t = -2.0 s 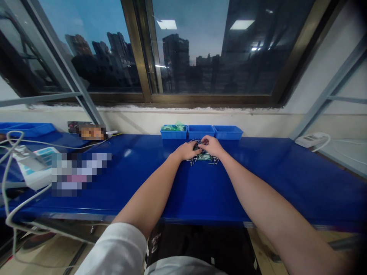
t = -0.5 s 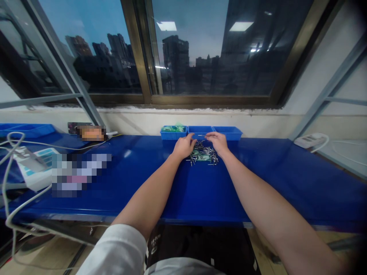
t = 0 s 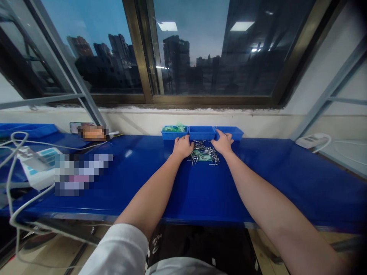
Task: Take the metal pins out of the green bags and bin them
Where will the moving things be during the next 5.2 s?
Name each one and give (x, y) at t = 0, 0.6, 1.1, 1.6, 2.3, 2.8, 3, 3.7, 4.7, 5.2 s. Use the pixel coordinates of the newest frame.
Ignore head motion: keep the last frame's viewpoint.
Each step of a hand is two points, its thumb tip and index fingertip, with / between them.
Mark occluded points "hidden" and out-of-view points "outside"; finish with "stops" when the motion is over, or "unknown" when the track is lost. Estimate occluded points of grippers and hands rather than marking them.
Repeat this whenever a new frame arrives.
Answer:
left hand: (193, 142)/(190, 137) (195, 144)/(191, 140) (202, 151)/(198, 143) (202, 151)/(198, 144) (202, 152)/(199, 144) (203, 151)/(200, 143) (201, 146)/(201, 144) (200, 142)/(199, 139) (200, 146)/(194, 140) (204, 151)/(197, 143)
right hand: (213, 140)/(216, 130) (213, 141)/(217, 130) (202, 147)/(204, 145) (203, 147)/(202, 146) (202, 148)/(202, 149) (203, 144)/(203, 147) (202, 142)/(202, 145) (203, 139)/(203, 140) (210, 140)/(218, 130) (205, 146)/(206, 144)

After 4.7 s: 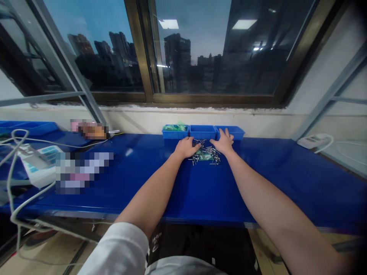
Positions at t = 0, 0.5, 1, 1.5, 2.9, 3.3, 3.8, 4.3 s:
thin metal pin: hidden hidden hidden hidden (200, 142) (201, 140) (202, 139) (214, 128)
left hand: (200, 145)/(194, 139) (204, 150)/(197, 142) (204, 151)/(198, 143) (204, 151)/(198, 143) (199, 144)/(201, 142) (199, 143)/(201, 143) (199, 140)/(200, 141) (198, 142)/(196, 138)
right hand: (211, 139)/(218, 130) (205, 145)/(207, 143) (203, 146)/(205, 148) (206, 147)/(205, 148) (201, 144)/(202, 143) (201, 142)/(202, 141) (203, 141)/(204, 138) (211, 140)/(212, 129)

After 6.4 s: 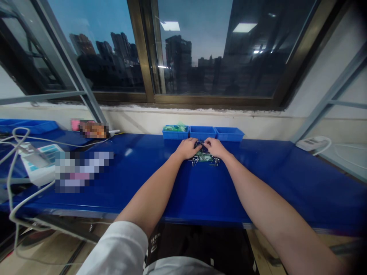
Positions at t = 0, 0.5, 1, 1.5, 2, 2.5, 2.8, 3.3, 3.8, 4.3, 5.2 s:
thin metal pin: (202, 143) (201, 141) (200, 139) (212, 129) hidden hidden hidden hidden hidden hidden hidden
right hand: (205, 144)/(203, 145) (202, 141)/(203, 142) (201, 141)/(202, 138) (205, 142)/(208, 129) (203, 143)/(206, 133) (202, 151)/(201, 146) (202, 150)/(200, 150) (202, 143)/(202, 143) (201, 141)/(203, 146) (203, 139)/(203, 141) (203, 143)/(206, 132)

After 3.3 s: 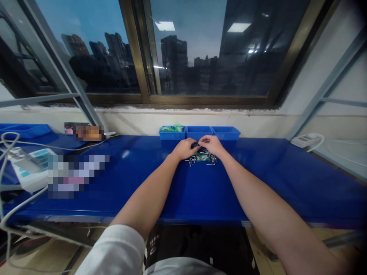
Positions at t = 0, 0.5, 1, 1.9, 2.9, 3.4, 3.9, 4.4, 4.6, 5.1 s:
thin metal pin: hidden hidden hidden hidden hidden (200, 144) (199, 142) (199, 142) (202, 137) (212, 129)
left hand: (199, 147)/(199, 145) (197, 142)/(198, 144) (197, 142)/(197, 144) (195, 145)/(193, 140) (195, 148)/(195, 146) (195, 148)/(195, 144) (196, 144)/(197, 143) (197, 143)/(196, 142) (196, 143)/(194, 136) (193, 144)/(192, 139)
right hand: (199, 143)/(199, 143) (198, 141)/(200, 146) (199, 139)/(200, 141) (200, 143)/(203, 132) (199, 149)/(197, 149) (203, 147)/(199, 146) (203, 142)/(200, 140) (203, 140)/(202, 141) (207, 137)/(205, 138) (212, 137)/(213, 130)

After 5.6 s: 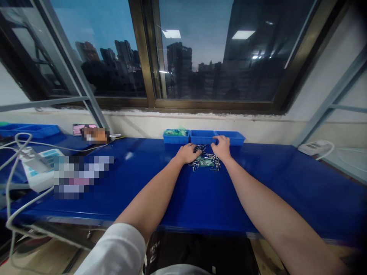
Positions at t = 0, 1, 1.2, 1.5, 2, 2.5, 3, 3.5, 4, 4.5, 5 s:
thin metal pin: hidden hidden hidden (206, 148) (201, 146) (200, 145) (208, 138) hidden hidden hidden hidden
right hand: (213, 144)/(212, 138) (205, 152)/(205, 150) (205, 151)/(206, 151) (208, 148)/(206, 151) (202, 146)/(201, 145) (202, 147)/(202, 145) (214, 141)/(210, 137) (208, 147)/(213, 133) (208, 146)/(208, 141) (204, 150)/(204, 151) (211, 150)/(208, 150)

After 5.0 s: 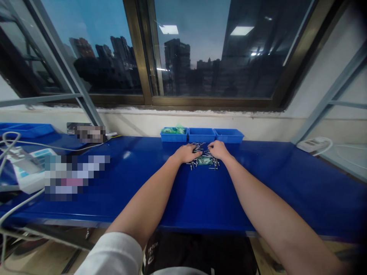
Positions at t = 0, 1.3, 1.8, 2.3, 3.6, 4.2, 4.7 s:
left hand: (202, 153)/(198, 147) (198, 145)/(198, 148) (198, 143)/(198, 141) (194, 145)/(193, 141) (201, 153)/(199, 147) (199, 147)/(200, 145) (197, 143)/(198, 145)
right hand: (210, 148)/(206, 148) (202, 144)/(201, 144) (206, 141)/(203, 138) (205, 144)/(210, 132) (203, 150)/(202, 151) (204, 144)/(201, 146) (202, 144)/(201, 144)

